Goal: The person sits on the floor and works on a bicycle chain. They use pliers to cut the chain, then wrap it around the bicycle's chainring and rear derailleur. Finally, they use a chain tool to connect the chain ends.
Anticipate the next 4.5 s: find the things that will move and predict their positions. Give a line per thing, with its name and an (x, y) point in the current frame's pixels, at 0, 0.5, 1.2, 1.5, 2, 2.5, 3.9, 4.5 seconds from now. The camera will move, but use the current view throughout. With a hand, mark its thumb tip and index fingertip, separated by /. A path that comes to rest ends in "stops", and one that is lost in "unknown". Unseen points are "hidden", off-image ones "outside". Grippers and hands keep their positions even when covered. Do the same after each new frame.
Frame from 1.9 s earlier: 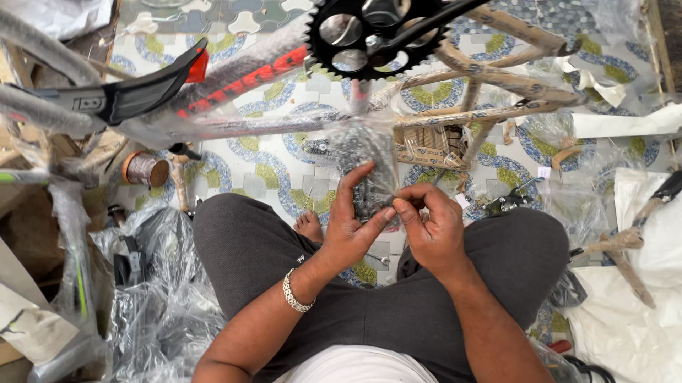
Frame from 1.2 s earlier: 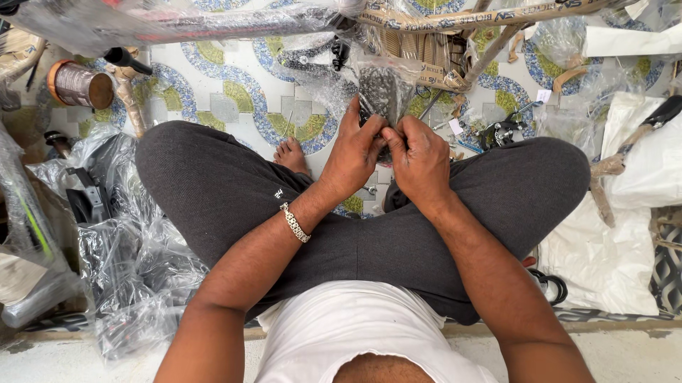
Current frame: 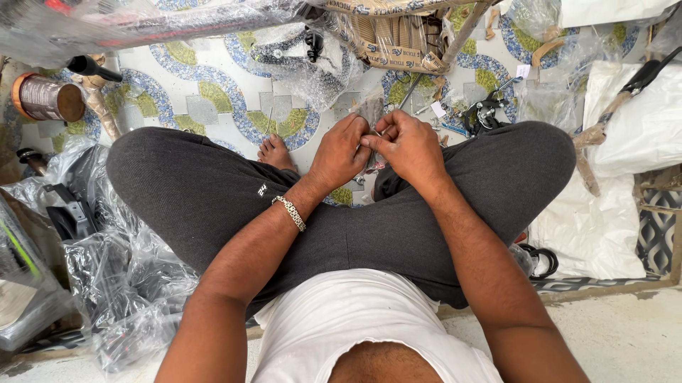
black bicycle chain: (373, 154) (377, 144) (349, 144) (347, 136) (381, 124) (351, 136) (408, 110) (397, 95)
clear plastic chain packet: (371, 126) (374, 134) (350, 137) (359, 128) (395, 110) (384, 100) (330, 145) (330, 145)
left hand: (367, 143)/(362, 135) (363, 145)/(361, 133) (297, 109)/(293, 100) (287, 91)/(286, 87) (362, 112)/(360, 99) (344, 102)/(347, 114) (408, 114)/(405, 85) (371, 97)/(356, 85)
right hand: (367, 142)/(384, 134) (363, 165)/(369, 128) (374, 158)/(374, 144) (372, 137)/(379, 121) (412, 96)/(414, 89) (360, 151)/(352, 117) (423, 105)/(440, 99) (425, 94)/(437, 92)

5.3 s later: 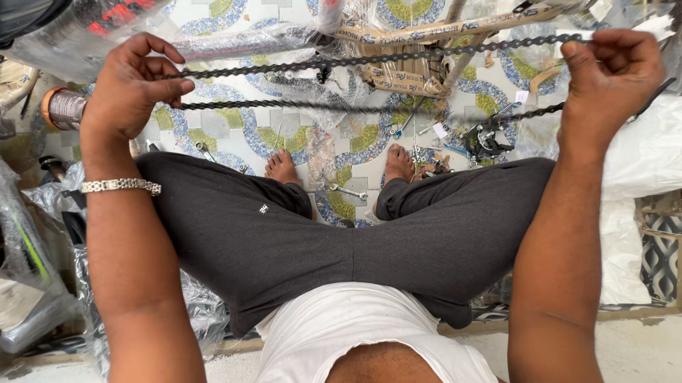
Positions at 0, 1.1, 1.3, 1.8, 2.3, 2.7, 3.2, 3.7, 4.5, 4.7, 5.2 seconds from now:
black bicycle chain: (373, 85) (366, 91) (373, 92) (393, 96) (382, 91) (364, 92) (360, 91) (363, 89) (373, 77) (376, 83) (382, 84)
left hand: (191, 83)/(179, 59) (112, 11)/(170, 35) (74, 11)/(158, 32) (93, 13)/(167, 25) (70, 21)/(151, 29) (90, 27)/(154, 34) (181, 63)/(165, 35) (181, 53)/(170, 35) (171, 42)/(161, 30) (169, 48)/(178, 39) (187, 66)/(184, 24)
right hand: (571, 53)/(602, 51) (646, 61)/(574, 65) (640, 58)/(567, 65) (563, 65)/(547, 61) (600, 59)/(566, 57) (627, 49)/(570, 54) (615, 39)/(568, 50) (626, 46)/(561, 57) (557, 78)/(546, 68) (566, 76)/(549, 78) (558, 84)/(539, 81)

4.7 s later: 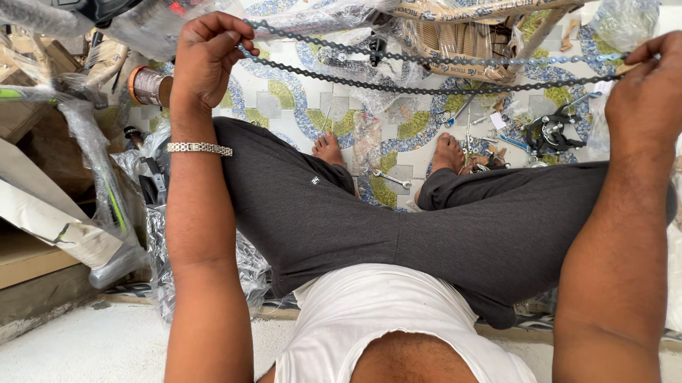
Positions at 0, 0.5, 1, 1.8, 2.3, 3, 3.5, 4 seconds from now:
black bicycle chain: (432, 74) (438, 76) (439, 76) (424, 89) (430, 88) (401, 82) (423, 116) (408, 130)
left hand: (236, 36)/(245, 28) (250, 53)/(251, 13) (252, 45)/(248, 9) (214, 2)/(229, 10) (214, 7)/(225, 30) (216, 17)/(222, 41) (325, 86)/(317, 83) (410, 122)/(411, 125)
right hand: (661, 71)/(638, 73) (649, 82)/(624, 77) (615, 103)/(607, 74) (619, 55)/(610, 68) (641, 57)/(635, 72) (645, 59)/(623, 73) (549, 85)/(544, 76) (429, 113)/(430, 81)

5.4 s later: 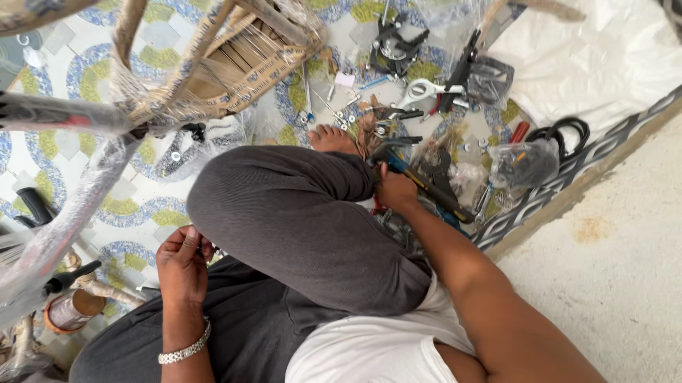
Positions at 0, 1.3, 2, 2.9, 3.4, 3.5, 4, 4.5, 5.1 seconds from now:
black bicycle chain: (211, 248) (221, 227) (221, 220) (212, 233) (189, 259) (189, 259) (192, 264) (202, 250) (207, 240)
pink-handled pliers: hidden (382, 171) (390, 133) (486, 133) (192, 261) (199, 265) (186, 286) (190, 283) (203, 272)
left hand: (191, 228)/(200, 230) (199, 229)/(207, 231) (199, 227)/(205, 229) (185, 239)/(194, 236) (168, 248)/(187, 246) (167, 249)/(185, 245) (173, 246)/(188, 247) (190, 237)/(198, 236) (196, 227)/(203, 230)
right hand: (378, 185)/(387, 188) (403, 169)/(405, 191) (433, 151)/(421, 157) (508, 84)/(501, 90) (280, 226)/(270, 225) (273, 243)/(264, 241) (274, 237)/(242, 232) (271, 231)/(243, 226) (279, 226)/(249, 220)

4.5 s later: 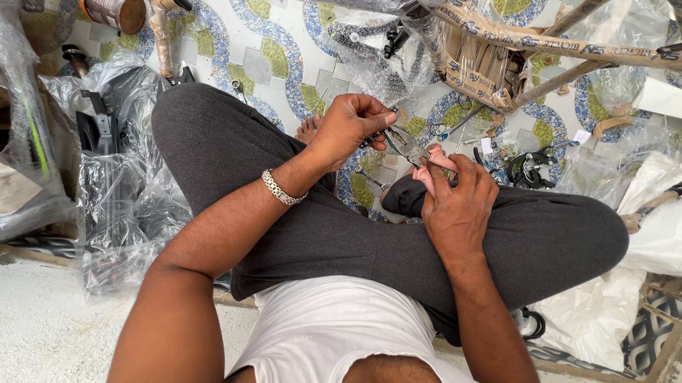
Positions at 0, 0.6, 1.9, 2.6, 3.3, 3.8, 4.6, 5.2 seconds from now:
black bicycle chain: (378, 132) (383, 130) (382, 133) (386, 118) (399, 116) (401, 118) (402, 117) (408, 120)
pink-handled pliers: (419, 161) (421, 162) (418, 159) (423, 142) (407, 145) stops
left hand: (392, 116)/(389, 121) (395, 115)/(390, 120) (393, 112)/(389, 121) (380, 86)/(380, 102) (400, 123)/(388, 126) (396, 123)/(402, 117) (390, 124)/(399, 109) (400, 118)/(402, 110)
right hand: (433, 184)/(432, 160) (433, 185)/(432, 160) (428, 187)/(426, 159) (409, 146)/(414, 155) (422, 117)/(402, 121) (419, 115)/(411, 120) (422, 120)/(419, 108) (408, 125)/(414, 115)

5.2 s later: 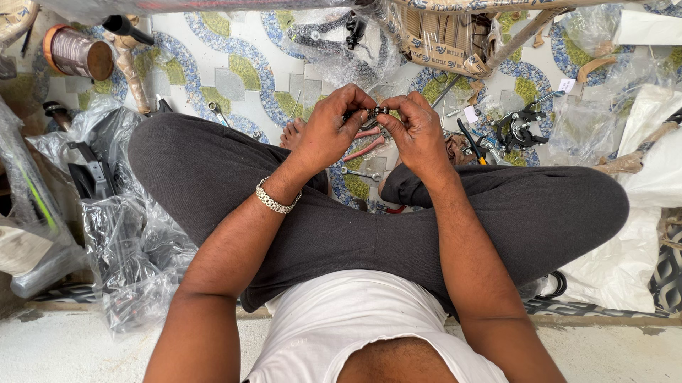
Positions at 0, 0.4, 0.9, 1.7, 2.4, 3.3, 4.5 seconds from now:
black bicycle chain: (376, 114) (396, 98) (479, 63) (529, 10) (530, 4) outside (500, 37)
left hand: (367, 114)/(368, 106) (386, 100)/(386, 89) outside outside outside outside (481, 157)/(496, 146)
right hand: (377, 119)/(382, 108) (399, 105)/(405, 94) outside outside outside outside (485, 167)/(499, 165)

